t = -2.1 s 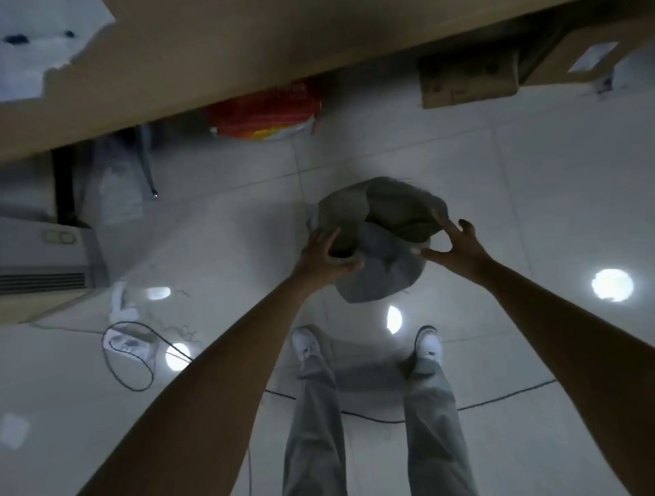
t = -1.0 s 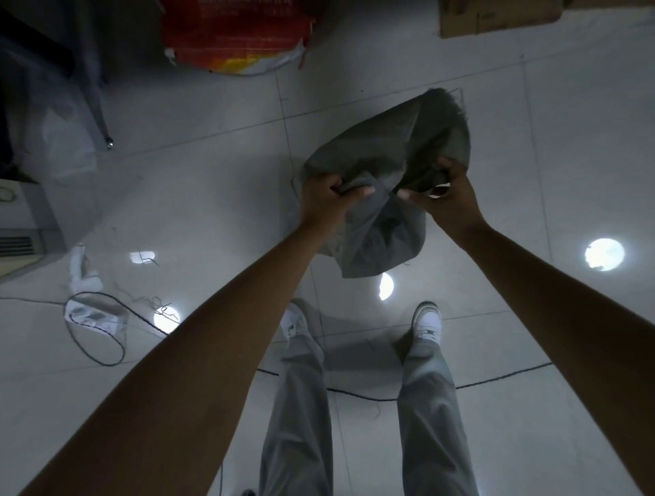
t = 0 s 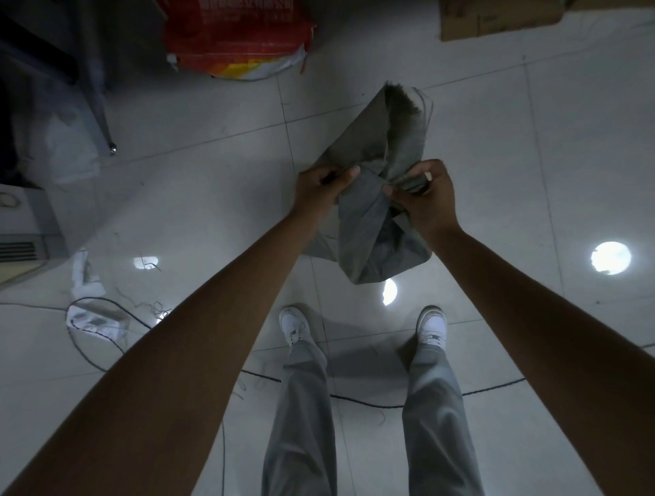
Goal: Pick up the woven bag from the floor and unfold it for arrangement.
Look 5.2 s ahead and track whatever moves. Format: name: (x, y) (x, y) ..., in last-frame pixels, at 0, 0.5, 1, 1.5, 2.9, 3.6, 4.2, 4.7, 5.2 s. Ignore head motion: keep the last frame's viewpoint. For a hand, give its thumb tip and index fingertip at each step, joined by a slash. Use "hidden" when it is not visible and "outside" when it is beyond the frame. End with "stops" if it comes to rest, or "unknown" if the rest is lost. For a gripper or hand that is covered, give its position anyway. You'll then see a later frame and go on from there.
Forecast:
gray-green woven bag: (370, 194) (370, 191) (405, 82) hidden hidden hidden hidden hidden hidden
left hand: (360, 169)/(350, 182) (348, 160)/(343, 171) outside unknown
right hand: (385, 188)/(406, 174) (385, 175)/(387, 184) outside unknown

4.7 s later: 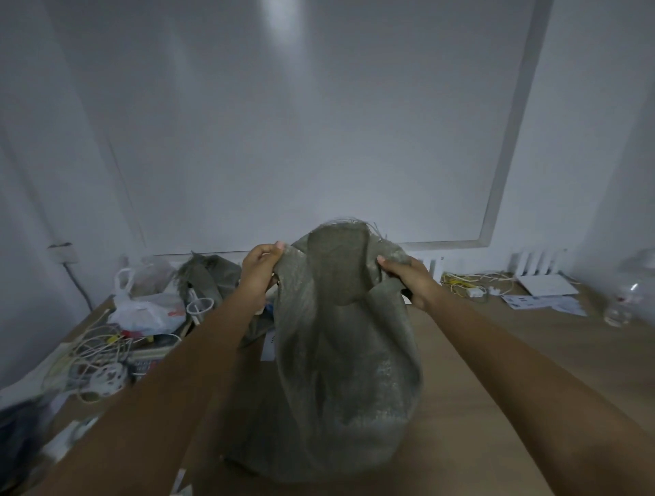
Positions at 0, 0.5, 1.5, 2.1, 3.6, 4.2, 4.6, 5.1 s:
gray-green woven bag: (338, 353) (349, 355) (335, 440) (332, 447) (329, 458) (326, 421) (332, 404) (339, 385)
left hand: (283, 242)/(283, 252) (315, 423)/(300, 366) (322, 384)/(294, 353) (322, 391)/(293, 361) outside (291, 458)/(264, 435) (288, 427)/(271, 383) (302, 373)/(285, 367)
right hand: (377, 257)/(378, 259) (420, 398)/(416, 358) (366, 375)/(389, 366) (353, 391)/(372, 370) outside/(385, 466) (371, 459)/(382, 427) (379, 415)/(386, 395) (376, 379)/(380, 368)

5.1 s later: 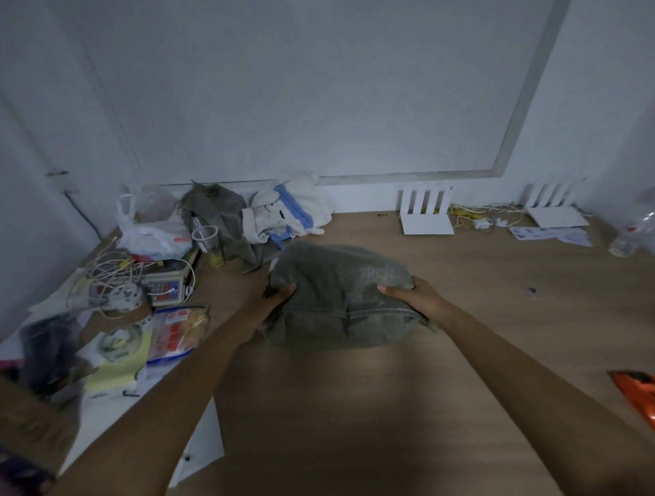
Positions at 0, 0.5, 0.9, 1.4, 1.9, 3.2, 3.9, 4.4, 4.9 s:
gray-green woven bag: (341, 295) (334, 262) (329, 275) (329, 264) (321, 274) (326, 250) (321, 213) (320, 201) (315, 171)
left hand: (304, 279)/(289, 279) (280, 243)/(277, 240) (299, 255)/(277, 249) (285, 236)/(275, 244) (282, 240)/(260, 226) (257, 178)/(243, 205) (238, 76)/(214, 109) (243, 50)/(221, 85) outside/(200, 25)
right hand: (376, 288)/(381, 282) (390, 234)/(405, 219) (366, 264)/(370, 240) (368, 242)/(379, 241) (369, 231)/(369, 219) (386, 166)/(403, 187) (382, 80)/(385, 103) (390, 43)/(390, 67) outside/(404, 6)

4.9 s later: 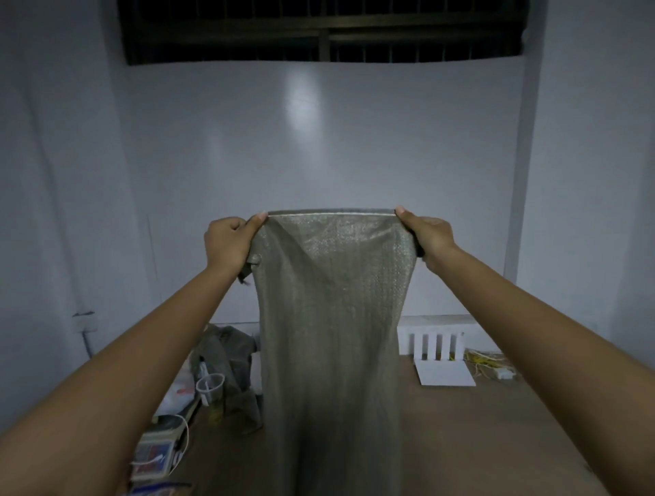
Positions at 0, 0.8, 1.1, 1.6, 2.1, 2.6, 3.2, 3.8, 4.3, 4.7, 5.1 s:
gray-green woven bag: (334, 348) (343, 330) (340, 313) (343, 280) (335, 255) (333, 259) (329, 257) (325, 261) (325, 262) (322, 258) (318, 264)
left hand: (263, 209)/(250, 238) (269, 202)/(246, 226) (266, 162)/(247, 192) (263, 140)/(260, 171) (251, 97)/(253, 119) (252, 140)/(237, 118) (220, 140)/(208, 128) (207, 136)/(183, 139) (210, 127)/(217, 124) (248, 148)/(221, 104) (245, 155)/(231, 111)
right hand: (395, 207)/(402, 226) (388, 205)/(398, 226) (395, 167)/(403, 185) (399, 141)/(405, 161) (395, 94)/(402, 113) (405, 103)/(399, 111) (429, 137)/(433, 140) (435, 127)/(442, 147) (441, 132)/(441, 150) (421, 149)/(422, 124) (411, 175)/(417, 141)

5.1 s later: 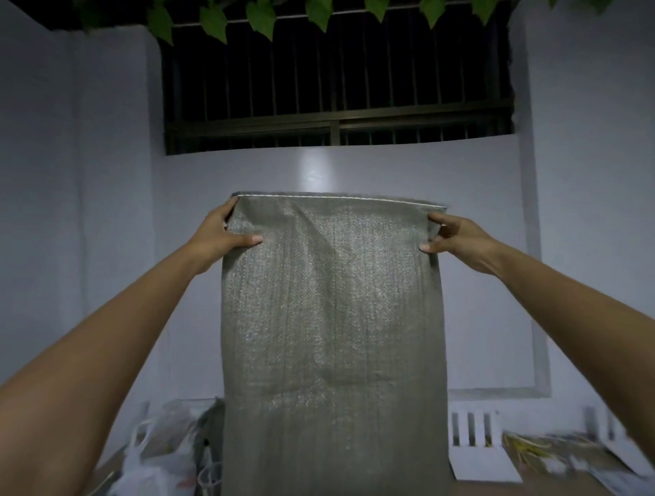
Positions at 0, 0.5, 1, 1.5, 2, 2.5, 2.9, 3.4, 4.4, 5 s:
gray-green woven bag: (334, 345) (339, 353) (338, 360) (348, 377) (354, 384) (350, 378) (346, 388) (340, 410) (352, 426) (366, 416)
left hand: (265, 240)/(254, 201) (259, 247)/(261, 214) (253, 256)/(254, 217) (257, 281)/(256, 242) (257, 264)/(259, 256) (253, 250)/(250, 255) (250, 245)/(244, 237) (242, 260)/(255, 263) (265, 303)/(262, 277) (270, 298)/(260, 301)
right hand: (423, 252)/(425, 220) (424, 245)/(426, 225) (421, 242)/(411, 226) (420, 279)/(411, 248) (423, 260)/(438, 267) (425, 245)/(438, 239) (429, 255)/(429, 253) (414, 298)/(409, 274) (420, 311)/(422, 302) (429, 285)/(431, 285)

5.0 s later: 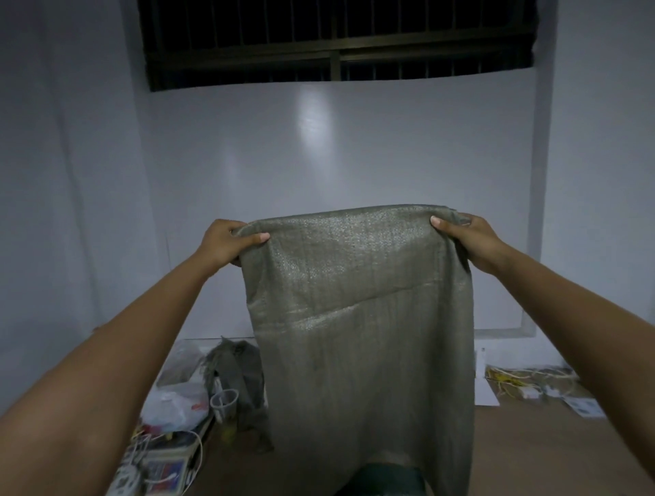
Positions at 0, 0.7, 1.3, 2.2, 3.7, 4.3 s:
gray-green woven bag: (362, 343) (364, 353) (367, 357) (344, 346) (340, 365) (332, 361)
left hand: (269, 234)/(259, 237) (249, 225)/(247, 213) (262, 246)/(266, 234) (259, 269)/(254, 222) (243, 239)/(238, 241) (264, 272)/(244, 229)
right hand: (430, 221)/(431, 222) (445, 218)/(466, 213) (427, 234)/(422, 223) (429, 244)/(427, 238) (425, 262)/(419, 236) (427, 258)/(421, 236)

